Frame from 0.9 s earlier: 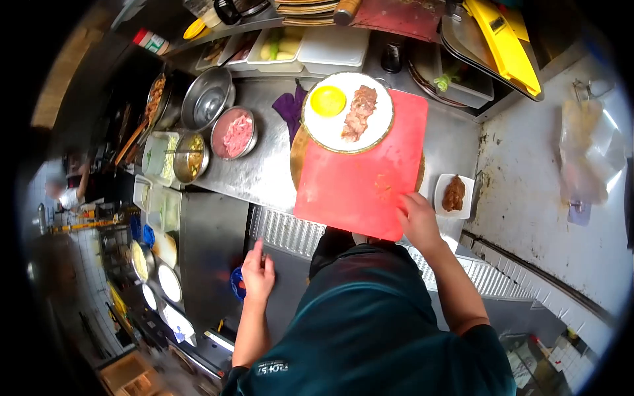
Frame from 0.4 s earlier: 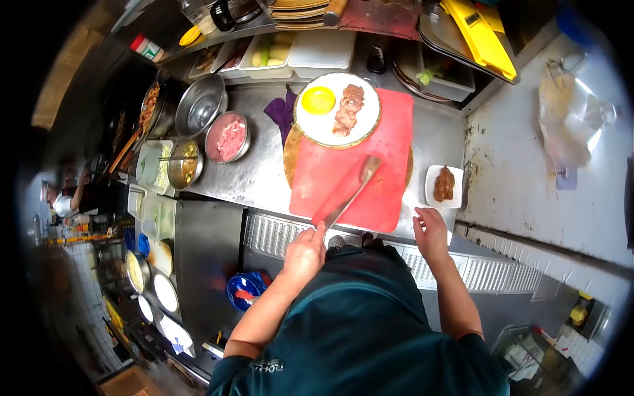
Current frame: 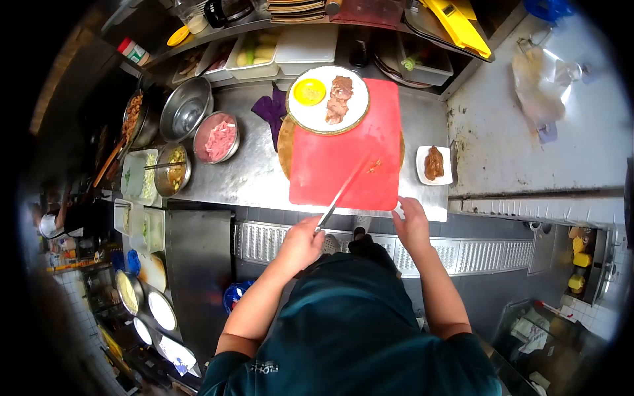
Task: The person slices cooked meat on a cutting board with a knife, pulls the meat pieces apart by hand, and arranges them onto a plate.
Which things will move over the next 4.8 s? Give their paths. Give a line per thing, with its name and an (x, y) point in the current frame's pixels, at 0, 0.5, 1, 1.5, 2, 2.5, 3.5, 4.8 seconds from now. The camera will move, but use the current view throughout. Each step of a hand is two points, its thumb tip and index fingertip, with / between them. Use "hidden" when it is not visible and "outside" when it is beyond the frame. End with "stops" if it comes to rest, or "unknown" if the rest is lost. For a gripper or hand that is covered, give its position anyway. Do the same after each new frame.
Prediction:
steel cleaver: (340, 195) (300, 210) (358, 196) (356, 204) (219, 343) (202, 354) (334, 172) (311, 169)
brown chunk of cooked meat: (434, 163) (434, 163) (434, 163) (434, 163) (434, 163) (434, 163) (431, 157) (402, 151)
small meat scraps: (373, 166) (375, 166) (372, 163) (356, 170) (194, 326) hidden hidden hidden
left hand: (323, 229)/(327, 213) (299, 247)/(301, 250) (357, 235)/(358, 235) (360, 247)/(363, 244) (258, 365)/(259, 366) (228, 366)/(229, 369) (315, 220)/(310, 218) (281, 210)/(277, 208)
right hand: (395, 213)/(399, 198) (375, 173)/(380, 156) (376, 173)/(376, 157) (361, 176)/(354, 169) (197, 340)/(186, 344) (210, 335)/(193, 334) (423, 166)/(438, 153) (415, 143)/(407, 139)

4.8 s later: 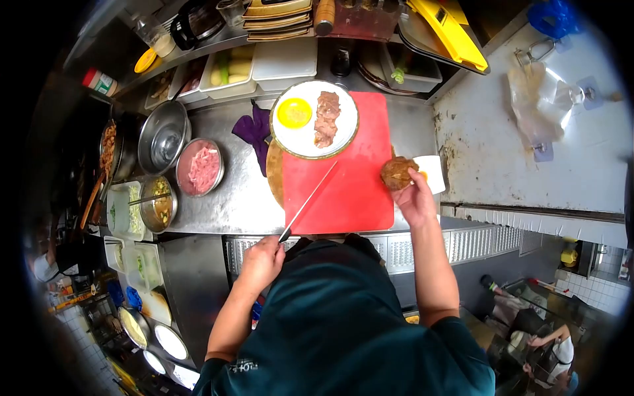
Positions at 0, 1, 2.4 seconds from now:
brown chunk of cooked meat: (398, 173) (361, 183) (362, 186)
right hand: (412, 167)/(403, 161) (367, 187)/(374, 177) (375, 183)/(378, 181)

